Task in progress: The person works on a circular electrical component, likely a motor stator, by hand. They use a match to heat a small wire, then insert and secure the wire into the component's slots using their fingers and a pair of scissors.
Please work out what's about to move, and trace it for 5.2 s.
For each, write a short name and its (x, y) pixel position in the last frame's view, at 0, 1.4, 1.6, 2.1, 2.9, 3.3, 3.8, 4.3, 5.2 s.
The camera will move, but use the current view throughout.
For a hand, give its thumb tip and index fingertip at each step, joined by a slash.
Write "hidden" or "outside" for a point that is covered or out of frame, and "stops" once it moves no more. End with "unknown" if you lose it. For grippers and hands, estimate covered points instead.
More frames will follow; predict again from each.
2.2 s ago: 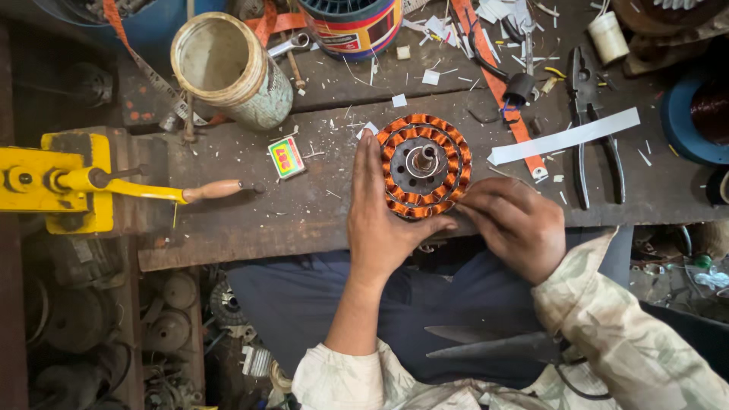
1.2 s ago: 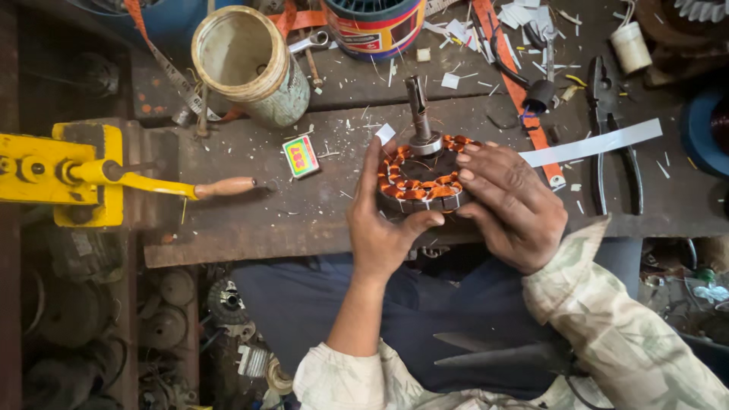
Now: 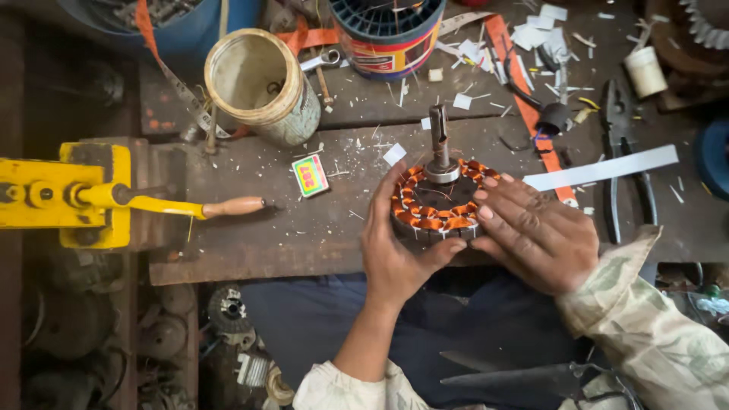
copper-wound motor stator: (442, 200) (455, 216) (456, 215) (459, 214) (463, 213) (456, 195) (462, 198) (462, 196) (493, 227)
left hand: (467, 244)/(394, 165) (475, 270)/(410, 176) (476, 270)/(411, 178) (474, 269)/(414, 177) (478, 267)/(415, 176) (469, 241)/(408, 176) (474, 254)/(417, 177) (472, 246)/(425, 176) (515, 312)/(490, 259)
right hand: (469, 239)/(480, 202) (489, 263)/(484, 237) (493, 262)/(482, 232) (494, 260)/(488, 238) (499, 259)/(490, 247) (453, 255)/(469, 222) (500, 287)/(499, 269) (515, 233)/(489, 212) outside

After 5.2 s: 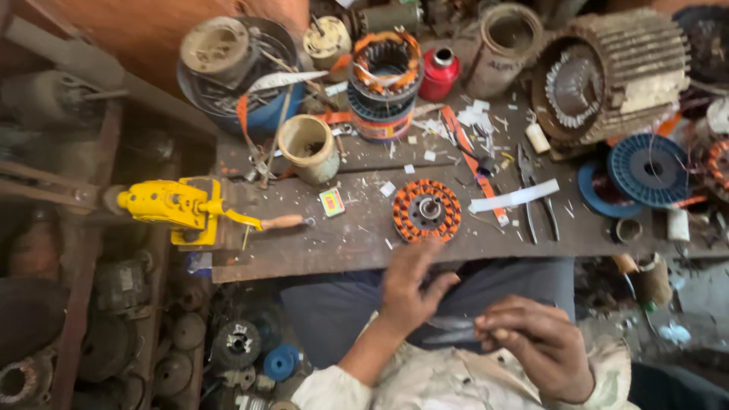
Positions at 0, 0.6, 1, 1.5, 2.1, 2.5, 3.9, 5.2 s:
copper-wound motor stator: (426, 212) (426, 212) (426, 212) (426, 212) (426, 212) (426, 212) (415, 225) (427, 229)
large metal scissors: (461, 331) (506, 338) (506, 330) (530, 264) (545, 217) (532, 238) (511, 213) (511, 213)
left hand: (457, 278)/(437, 239) (440, 215)/(456, 196) (425, 190)/(442, 170) (432, 181)/(447, 176) (439, 188)/(452, 186) (436, 183)/(453, 176) (426, 268)/(384, 212) (397, 250)/(382, 221)
right hand: (499, 331)/(484, 324) (531, 332)/(524, 312) (548, 354)/(525, 323) (525, 312)/(538, 252) (545, 250)/(550, 208) (525, 265)/(550, 237) (427, 259)/(416, 234) (437, 291)/(432, 270)

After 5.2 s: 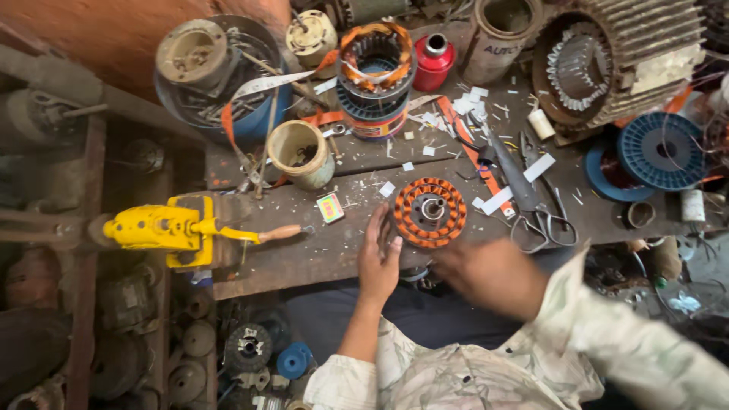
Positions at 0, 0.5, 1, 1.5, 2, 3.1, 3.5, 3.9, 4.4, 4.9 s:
colorful matchbox: (330, 207) (330, 207) (330, 207) (330, 207) (330, 207) (330, 207) (327, 210) (321, 238) (366, 292) (405, 275)
left hand: (399, 237)/(381, 207) (406, 240)/(385, 206) (409, 243)/(385, 209) (409, 258)/(406, 249) (430, 277)/(430, 267) (336, 263)/(320, 253) (349, 217)/(327, 205) (326, 248)/(312, 237) (367, 287)/(359, 273) (401, 281)/(391, 270)
right hand: (445, 280)/(438, 258) (452, 261)/(451, 236) (430, 261)/(428, 254) (449, 296)/(446, 288) (440, 308)/(442, 295) (447, 391)/(419, 372) (492, 391)/(481, 380) (476, 333)/(475, 323) (396, 312)/(399, 288) (458, 289)/(442, 277)

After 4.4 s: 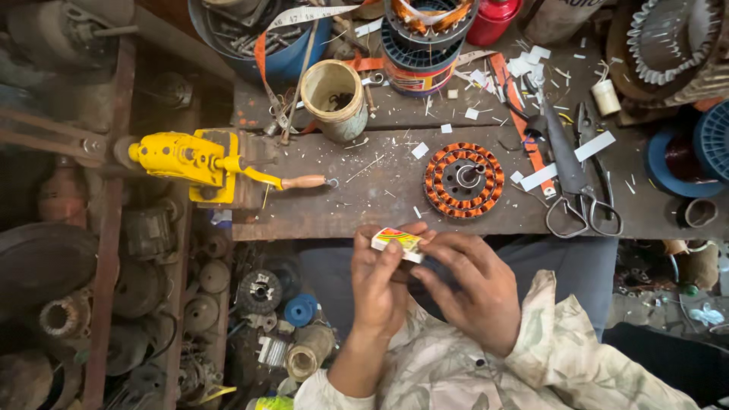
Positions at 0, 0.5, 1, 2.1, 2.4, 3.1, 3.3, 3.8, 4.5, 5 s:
colorful matchbox: (399, 244) (438, 236) (436, 254) (420, 247) (427, 241) (447, 261) (456, 268) (391, 203) (386, 207) (386, 207)
wooden matchstick: hidden hidden hidden (420, 300) (453, 276) (467, 262) (480, 247) (506, 218) (482, 231) (468, 232)
left hand: (393, 243)/(385, 229) (427, 244)/(418, 232) (431, 265)/(422, 253) (417, 259)/(417, 233) (415, 259)/(416, 234) (440, 279)/(438, 253) (449, 289)/(441, 263) (397, 220)/(377, 201) (440, 275)/(453, 276) (439, 284)/(446, 277)
right hand: (420, 272)/(428, 248) (488, 259)/(474, 244) (458, 270)/(462, 259) (431, 310)/(427, 285) (460, 283)/(449, 267) (476, 276)/(473, 261) (488, 257)/(488, 246) (519, 220)/(519, 208) (492, 228)/(489, 219) (480, 230)/(479, 219)

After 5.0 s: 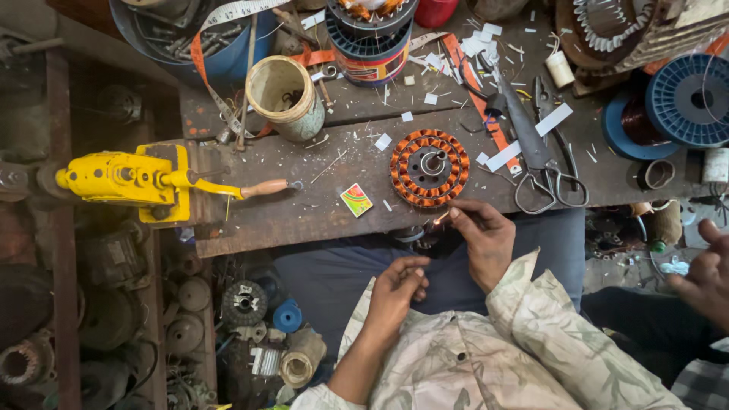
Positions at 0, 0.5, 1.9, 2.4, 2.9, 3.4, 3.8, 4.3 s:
wooden matchstick: (443, 216) (441, 218) (439, 232) (433, 218) (434, 223) (431, 231) (430, 238) (434, 244)
left hand: (420, 272)/(427, 264) (431, 282)/(428, 261) stops
right hand: (454, 214)/(453, 203) (456, 212)/(456, 203) (452, 227)/(450, 220) (448, 220)/(447, 215) (450, 225)/(446, 217) (448, 231)/(444, 226) (447, 238)/(443, 231) (449, 244)/(446, 238)

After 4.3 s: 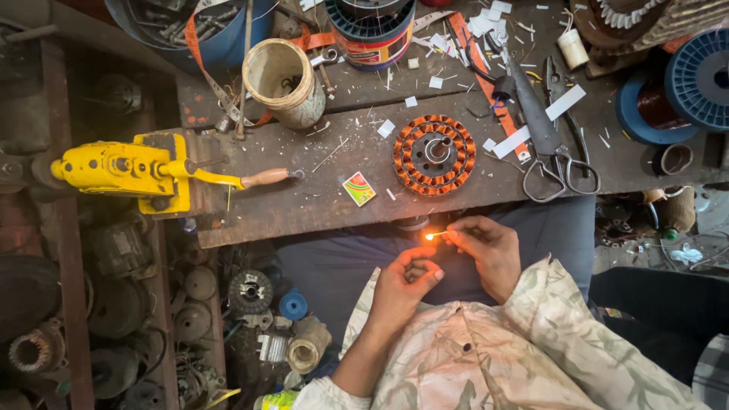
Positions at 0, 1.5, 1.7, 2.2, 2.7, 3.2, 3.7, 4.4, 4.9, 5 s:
wooden matchstick: (439, 233) hidden (634, 151) stops
left hand: (438, 275)/(432, 254) (443, 218)/(422, 204) (424, 217)/(409, 203) (423, 209)/(419, 200) (424, 212)/(412, 208) (393, 244)/(384, 242) (420, 223)/(431, 217) (453, 236)/(458, 233) (437, 208)/(446, 208) (435, 202)/(443, 201)
right hand: (455, 234)/(452, 228) (621, 226)/(625, 211) (476, 219)/(467, 199) (434, 213)/(421, 197) (437, 216)/(421, 196) (443, 218)/(424, 197) (462, 269)/(443, 255) (462, 259)/(454, 256) (470, 260)/(462, 261) (472, 258)/(463, 259)

